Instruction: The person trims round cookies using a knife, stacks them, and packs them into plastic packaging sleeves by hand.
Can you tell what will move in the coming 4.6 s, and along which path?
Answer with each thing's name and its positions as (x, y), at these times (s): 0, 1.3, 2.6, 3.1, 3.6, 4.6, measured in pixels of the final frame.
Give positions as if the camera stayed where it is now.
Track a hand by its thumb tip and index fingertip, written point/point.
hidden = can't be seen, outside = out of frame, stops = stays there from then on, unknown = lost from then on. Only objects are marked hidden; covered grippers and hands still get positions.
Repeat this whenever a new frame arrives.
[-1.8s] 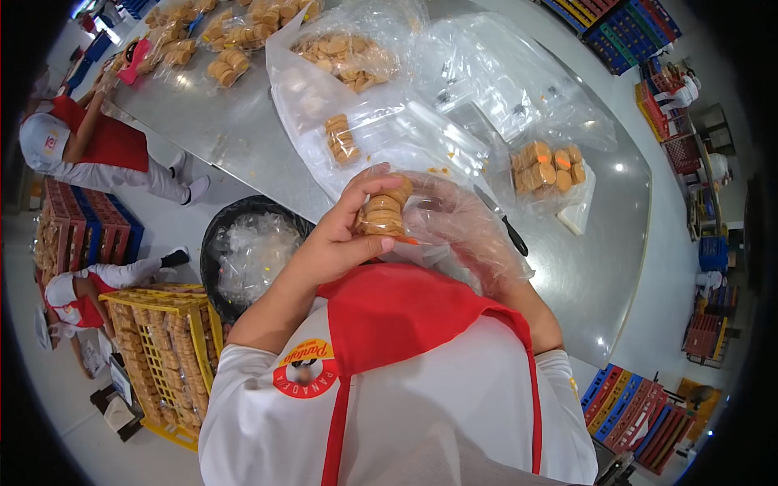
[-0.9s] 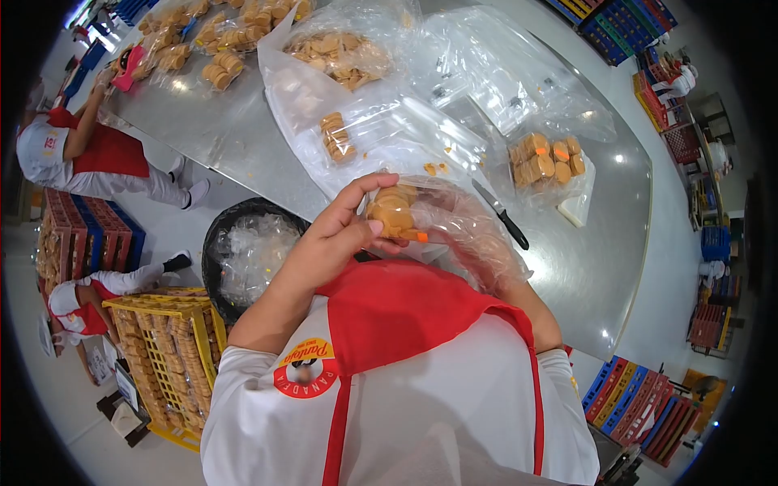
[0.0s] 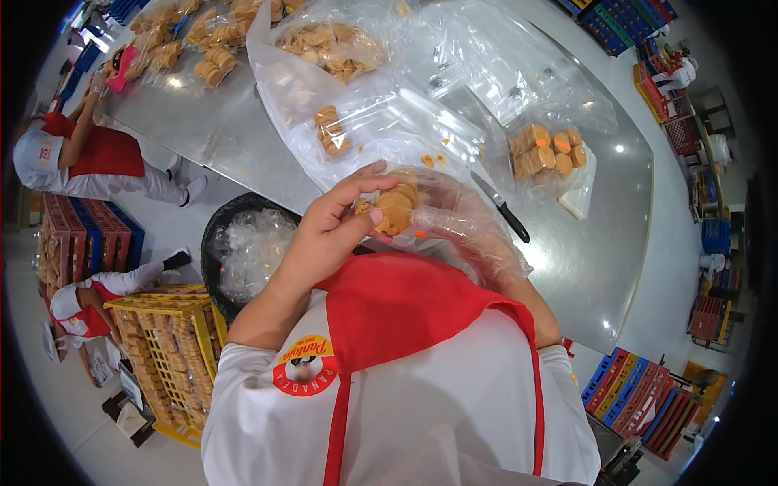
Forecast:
stack of round cookies: (394, 204) (423, 189) (466, 181) (428, 189) (388, 201) (481, 208)
clear wrapper with orange sticker: (391, 210) (384, 198) (286, 198) (247, 250) hidden hidden
left hand: (377, 216)/(393, 180) (371, 216)/(382, 177) (299, 227)/(264, 170) (256, 261)/(227, 257) (342, 220)/(325, 192) (477, 237)/(493, 190)
right hand: (412, 216)/(405, 173) (417, 220)/(430, 159) (489, 193)/(457, 156) (439, 201)/(420, 168) (393, 208)/(388, 181) (501, 215)/(474, 187)

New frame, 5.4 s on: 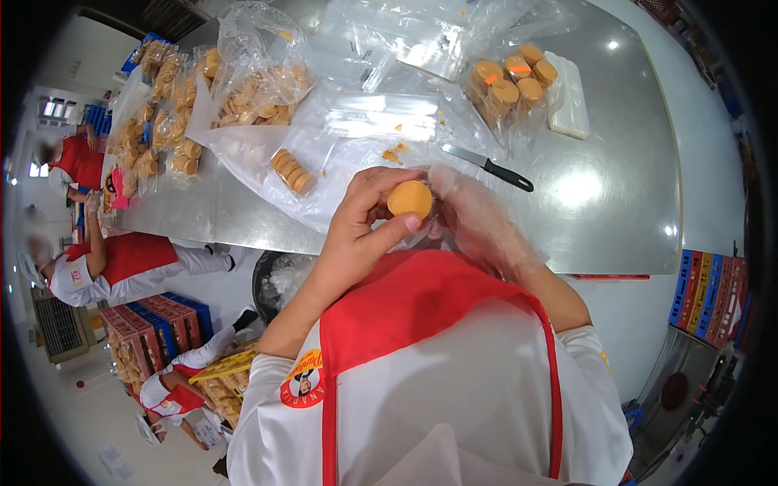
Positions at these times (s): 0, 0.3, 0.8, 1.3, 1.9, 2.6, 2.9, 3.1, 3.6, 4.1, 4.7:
stack of round cookies: (410, 200) (410, 195) (399, 208) (384, 207) (383, 206) (362, 198) (346, 197) (326, 197) (309, 216) (278, 274) (333, 335)
black-handled knife: (489, 165) (489, 165) (489, 165) (489, 165) (489, 165) (482, 162) (494, 169) (500, 189) (381, 183) (324, 215) (347, 281)
left hand: (417, 222)/(416, 173) (417, 228)/(405, 165) (391, 226)/(402, 194) (399, 235)/(391, 183) (401, 243)/(386, 180) (380, 229)/(358, 173) (367, 225)/(340, 173) (353, 220)/(318, 172) (340, 229)/(293, 198) (297, 294)/(262, 260) (358, 342)/(322, 311)
right hand: (427, 174)/(406, 181) (411, 221)/(412, 160) (405, 243)/(405, 174) (409, 227)/(394, 202) (411, 225)/(400, 204) (488, 174)/(485, 152) (501, 182)/(495, 165) (510, 187)/(503, 171) (310, 226)/(321, 205) (274, 277)/(282, 261) (331, 331)/(337, 325)

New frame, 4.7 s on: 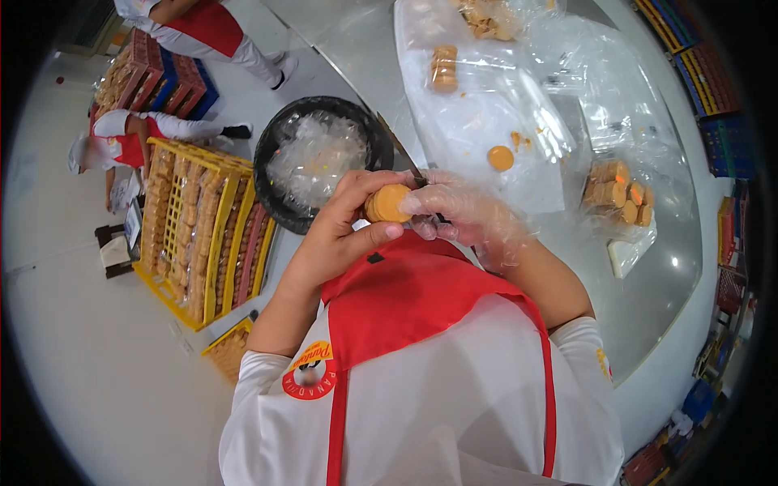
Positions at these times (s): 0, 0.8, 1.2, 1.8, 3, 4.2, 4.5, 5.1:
stack of round cookies: (389, 204) (216, 227) (222, 188) (277, 167) (319, 145) (320, 156) (312, 160) (304, 172)
black-handled knife: (419, 179) (264, 198) (260, 204) (329, 171) (387, 155) (391, 148) (380, 156) (365, 165)
left hand: (400, 230)/(402, 178) (230, 241)/(212, 209) (232, 203)/(222, 172) (291, 180)/(278, 151) (327, 160)/(318, 128) (330, 178)/(322, 136) (325, 180)/(311, 139) (318, 191)/(302, 152)
right hand: (406, 199)/(395, 201) (265, 210)/(273, 204) (271, 217)/(268, 203) (339, 182)/(337, 170) (406, 168)/(397, 154) (413, 164)/(402, 146) (399, 166)/(390, 150) (385, 180)/(373, 155)

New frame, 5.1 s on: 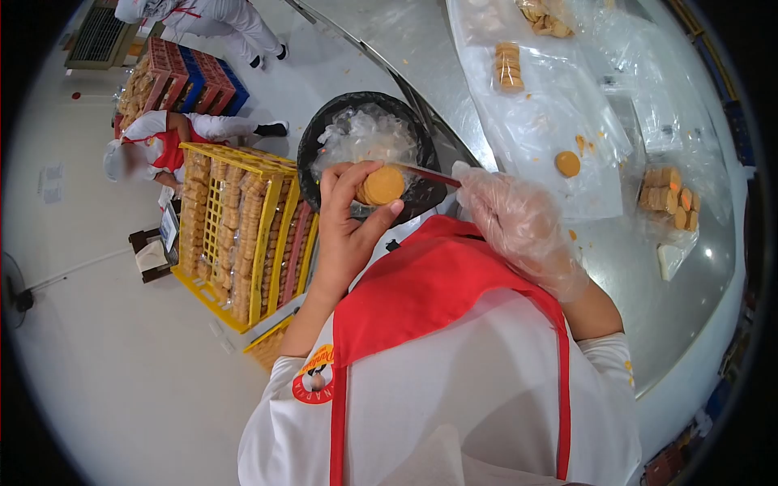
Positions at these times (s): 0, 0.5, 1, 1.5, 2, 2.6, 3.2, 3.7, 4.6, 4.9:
stack of round cookies: (381, 186) (376, 190) (373, 182) (376, 196) (347, 173) (364, 169) (371, 171) (373, 174) (424, 173) (517, 170)
black-handled knife: (457, 183) (441, 202) (417, 156) (386, 151) (435, 163) (449, 182) (457, 176) (454, 179) (510, 213) (586, 233)
left hand: (397, 206)/(378, 164) (391, 209)/(372, 168) (394, 204)/(367, 161) (384, 214)/(374, 168) (360, 192)/(337, 154) (373, 191)/(352, 150) (381, 193)/(361, 152) (383, 198)/(365, 155) (420, 197)/(424, 152) (509, 194)/(524, 151)
right hand: (476, 198)/(464, 172) (461, 215)/(452, 192) (413, 175)/(408, 167) (383, 179)/(381, 170) (448, 174)/(433, 151) (464, 189)/(449, 170) (471, 182)/(460, 166) (472, 187)/(460, 169) (519, 227)/(521, 211) (587, 255)/(595, 242)

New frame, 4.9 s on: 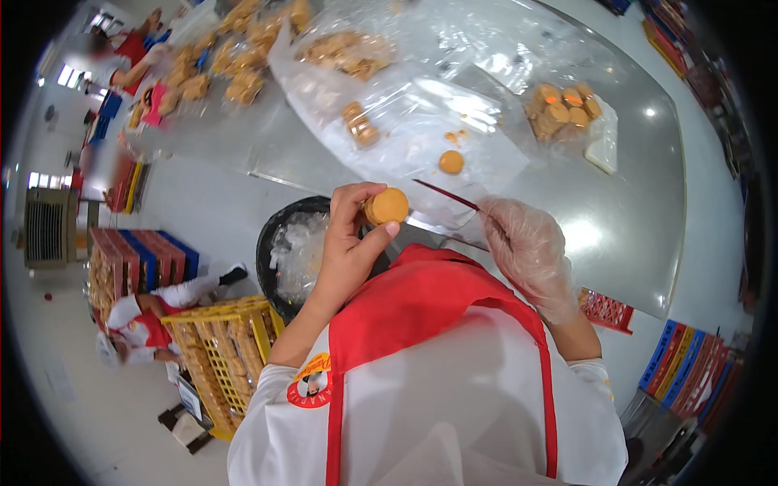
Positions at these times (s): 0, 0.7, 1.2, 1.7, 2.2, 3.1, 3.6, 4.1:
stack of round cookies: (387, 207) (513, 166) (519, 172) (500, 152) (508, 157) (489, 163) (495, 164) (518, 145)
black-handled knife: (477, 208) (568, 199) (561, 210) (541, 193) (539, 154) (558, 173) stops
left hand: (393, 228)/(382, 189) (514, 187)/(516, 150) (519, 193)/(520, 155) (498, 172)/(499, 136) (505, 178)/(513, 144) (401, 238)/(407, 236) (345, 225)/(316, 210) (378, 139)/(360, 87)
right hand: (483, 225)/(480, 210) (584, 212)/(582, 198) (579, 211)/(579, 192) (563, 192)/(562, 171) (542, 182)/(546, 148) (488, 175)/(491, 137) (496, 175)/(498, 139) (515, 165)/(526, 125)

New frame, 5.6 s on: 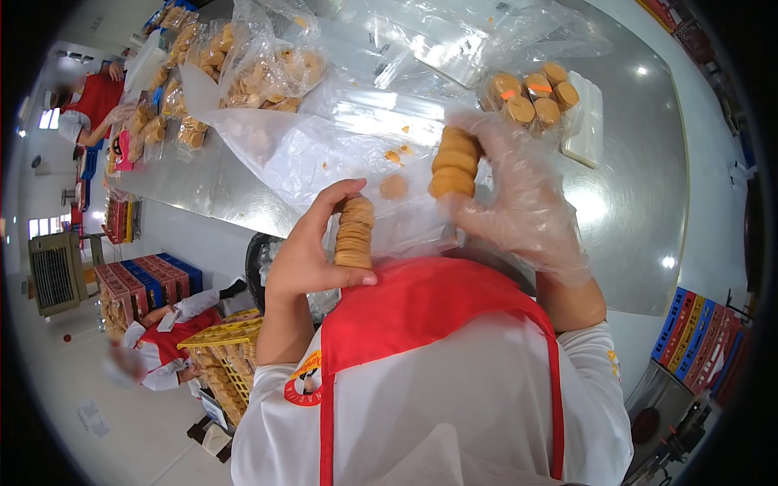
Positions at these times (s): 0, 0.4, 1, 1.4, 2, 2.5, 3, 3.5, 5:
stack of round cookies: (455, 164) (469, 170) (449, 213) (440, 218) (402, 235) (385, 244) (353, 255) hidden (336, 168)
clear plastic sleeve with cookies: (355, 233) (353, 232) (356, 237) (347, 230) (346, 234) (342, 240) (315, 245) (300, 244) (309, 179)
left hand: (374, 281)/(358, 186) (369, 284)/(349, 183) (380, 283)/(358, 188) (379, 276)/(345, 180) (367, 272)/(355, 186) (380, 279)/(330, 193) (340, 282)/(312, 177) (330, 275)/(287, 189) (341, 190)/(302, 148)
right hand: (457, 198)/(459, 118) (477, 202)/(459, 120) (447, 244)/(448, 177) (451, 243)/(439, 188) (425, 285)/(392, 209) (424, 288)/(383, 213) (392, 277)/(347, 255) (370, 264)/(327, 256) (366, 163)/(363, 160)

